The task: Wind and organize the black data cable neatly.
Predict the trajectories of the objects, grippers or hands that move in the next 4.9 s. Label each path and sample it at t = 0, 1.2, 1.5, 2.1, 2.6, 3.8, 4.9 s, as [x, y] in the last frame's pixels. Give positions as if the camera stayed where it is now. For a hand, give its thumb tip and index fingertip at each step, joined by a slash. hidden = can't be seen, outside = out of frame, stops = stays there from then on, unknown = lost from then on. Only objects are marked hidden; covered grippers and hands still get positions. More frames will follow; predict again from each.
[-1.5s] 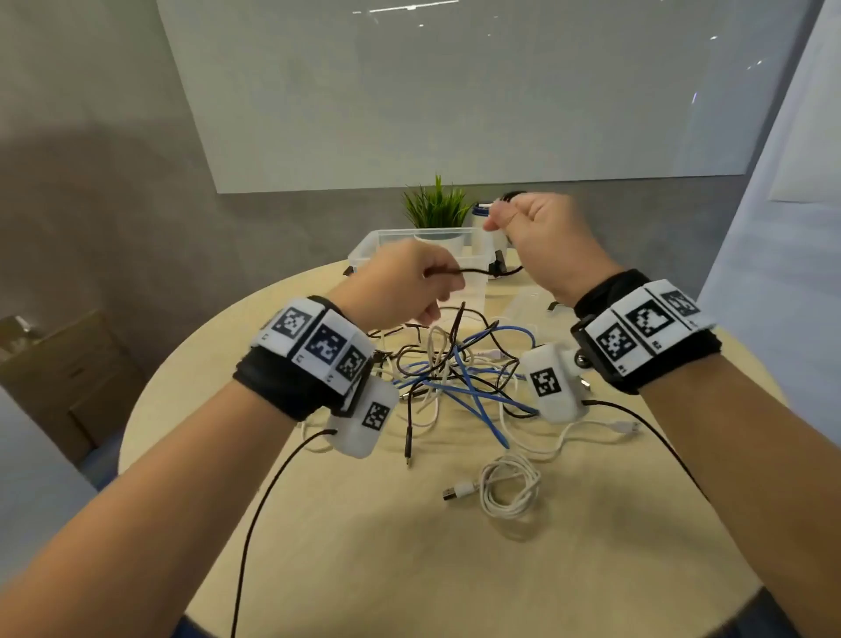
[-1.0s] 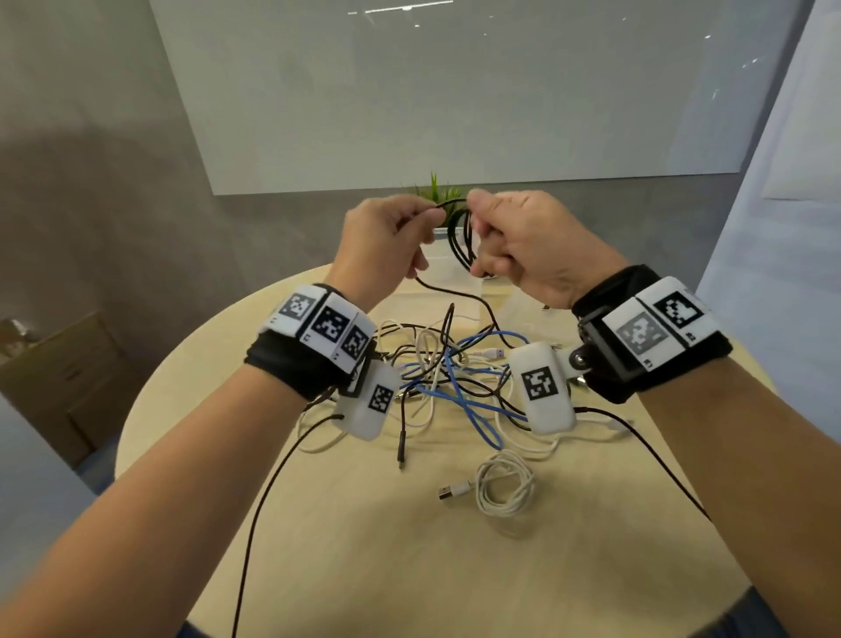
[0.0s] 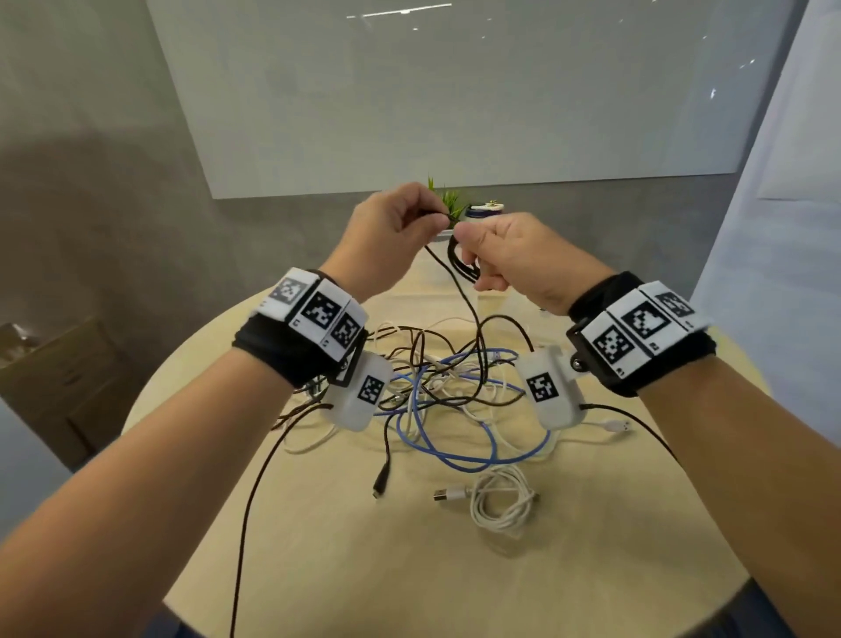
black data cable: [461, 258] [458, 269] [463, 268] [481, 230] [472, 291] [441, 300] [450, 302]
left hand: [440, 215]/[446, 217] [434, 246]/[437, 254] [438, 275]/[443, 285] [465, 311]/[473, 315] [430, 273]/[432, 279] [421, 279]/[424, 284] [438, 289]/[431, 282]
right hand: [457, 220]/[465, 259] [451, 252]/[460, 284] [464, 225]/[486, 253] [462, 226]/[462, 238] [441, 273]/[451, 277] [427, 252]/[420, 278] [456, 272]/[436, 271]

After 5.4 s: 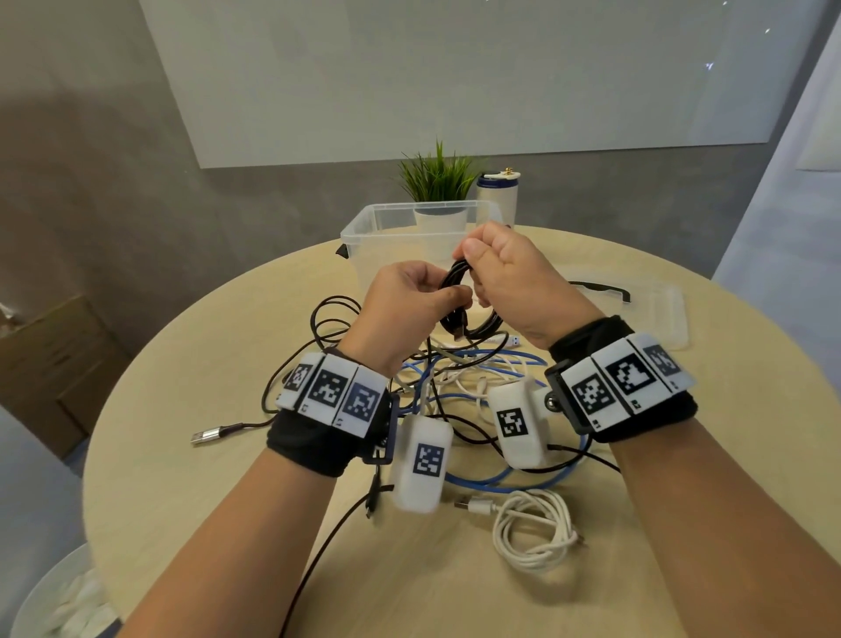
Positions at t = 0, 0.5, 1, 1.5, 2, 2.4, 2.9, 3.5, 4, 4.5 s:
black data cable: [465, 300] [458, 304] [455, 307] [443, 309] [447, 305] [462, 299] [463, 306] [451, 287] [455, 282] [463, 282]
left hand: [467, 288]/[464, 287] [449, 281]/[458, 290] [453, 272]/[453, 300] [438, 288]/[430, 285] [436, 287]/[419, 273] [455, 288]/[451, 281] [427, 267]/[429, 288] [412, 257]/[420, 270] [414, 259]/[428, 269] [448, 286]/[444, 261]
right hand: [464, 240]/[450, 257] [455, 255]/[436, 260] [453, 256]/[437, 266] [448, 288]/[429, 279] [446, 279]/[436, 300] [456, 265]/[456, 288] [443, 260]/[441, 267] [446, 233]/[455, 280] [461, 233]/[454, 267] [471, 233]/[465, 268]

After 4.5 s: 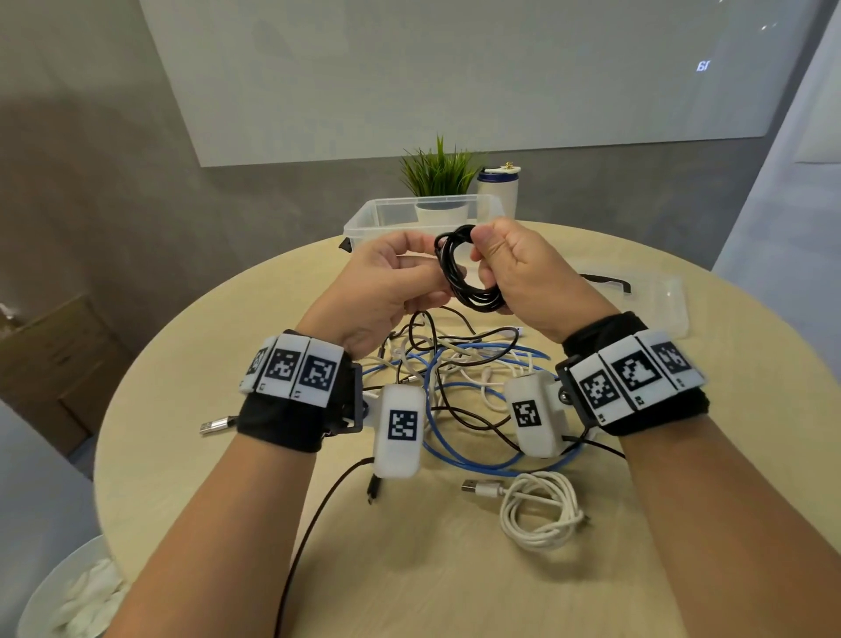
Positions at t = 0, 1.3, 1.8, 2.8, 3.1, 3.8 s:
black data cable: [468, 270] [484, 260] [481, 260] [468, 295] [475, 275] [475, 282]
left hand: [454, 273]/[449, 248] [479, 278]/[458, 264] [452, 249]/[456, 253] [448, 241]/[473, 277] [464, 254]/[435, 249] [461, 277]/[448, 274]
right hand: [475, 221]/[469, 256] [483, 213]/[472, 249] [489, 214]/[487, 246] [449, 250]/[453, 275] [474, 220]/[468, 252] [485, 225]/[474, 240]

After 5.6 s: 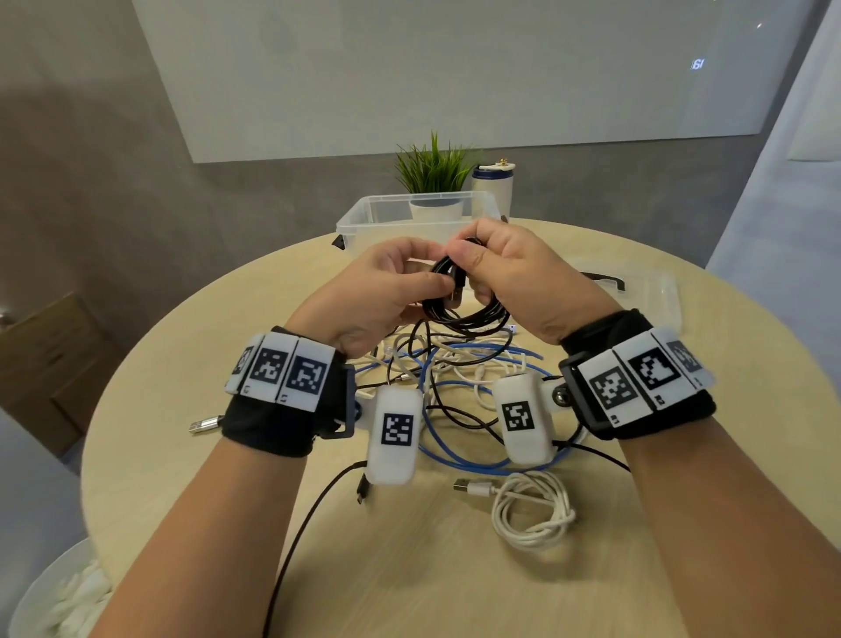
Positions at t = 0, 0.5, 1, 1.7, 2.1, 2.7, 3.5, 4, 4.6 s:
black data cable: [465, 292] [457, 294] [447, 292] [439, 290] [437, 301] [431, 310] [436, 286] [446, 274] [449, 307]
left hand: [449, 283]/[453, 264] [448, 269]/[453, 257] [437, 239]/[438, 284] [436, 237]/[423, 278] [440, 246]/[417, 287] [449, 260]/[433, 298] [427, 245]/[427, 287] [427, 230]/[437, 265] [442, 247]/[464, 285]
right hand: [451, 247]/[442, 257] [461, 253]/[430, 243] [447, 263]/[433, 257] [465, 270]/[441, 259] [473, 272]/[453, 270] [482, 260]/[470, 264] [455, 267]/[463, 260] [452, 262]/[469, 248] [445, 291]/[462, 274]

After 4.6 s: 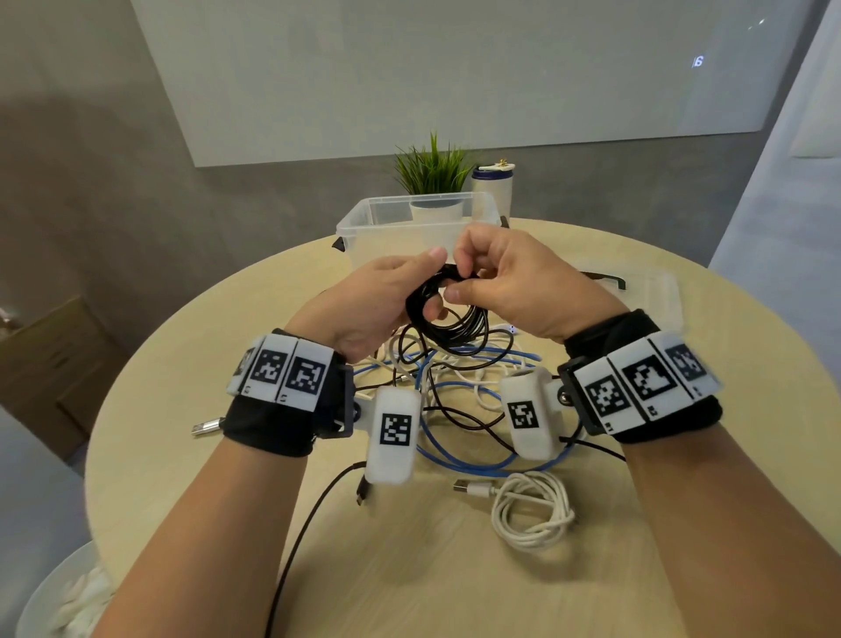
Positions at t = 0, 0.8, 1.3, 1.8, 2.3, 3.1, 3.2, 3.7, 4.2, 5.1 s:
black data cable: [448, 308] [459, 285] [452, 283] [450, 291] [450, 299] [458, 305] [460, 307] [459, 314] [453, 312] [446, 300]
left hand: [440, 249]/[463, 286] [452, 269]/[459, 292] [438, 265]/[455, 278] [436, 279]/[449, 276] [431, 252]/[446, 269] [438, 249]/[451, 254] [444, 259]/[458, 265] [455, 295]/[456, 293] [444, 289]/[443, 285] [434, 270]/[425, 272]
right hand: [443, 292]/[460, 275] [457, 264]/[439, 248] [465, 268]/[449, 241] [455, 268]/[447, 253] [460, 276]/[444, 263] [463, 284]/[455, 283] [465, 284]/[458, 282] [452, 278]/[458, 286] [452, 276]/[447, 279] [443, 293]/[441, 281]

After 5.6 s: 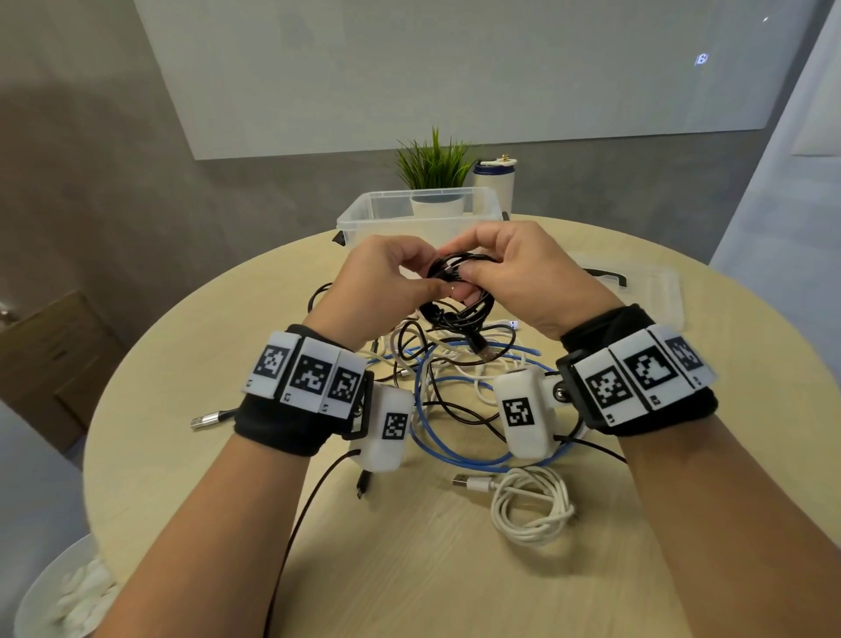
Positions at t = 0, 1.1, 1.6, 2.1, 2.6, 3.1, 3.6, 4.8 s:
black data cable: [456, 293] [468, 291] [458, 295] [489, 276] [479, 281] [473, 291] [474, 297] [478, 283]
left hand: [453, 287]/[448, 274] [422, 238]/[427, 242] [412, 255]/[413, 259] [420, 219]/[417, 222] [456, 263]/[453, 269] [452, 265]/[458, 263] [452, 270]/[458, 278] [452, 261]/[456, 268]
right hand: [458, 266]/[439, 254] [468, 247]/[460, 251] [441, 249]/[444, 267] [484, 233]/[489, 241] [480, 251]/[477, 247] [470, 263]/[466, 255] [464, 256]/[462, 253] [479, 239]/[459, 243]

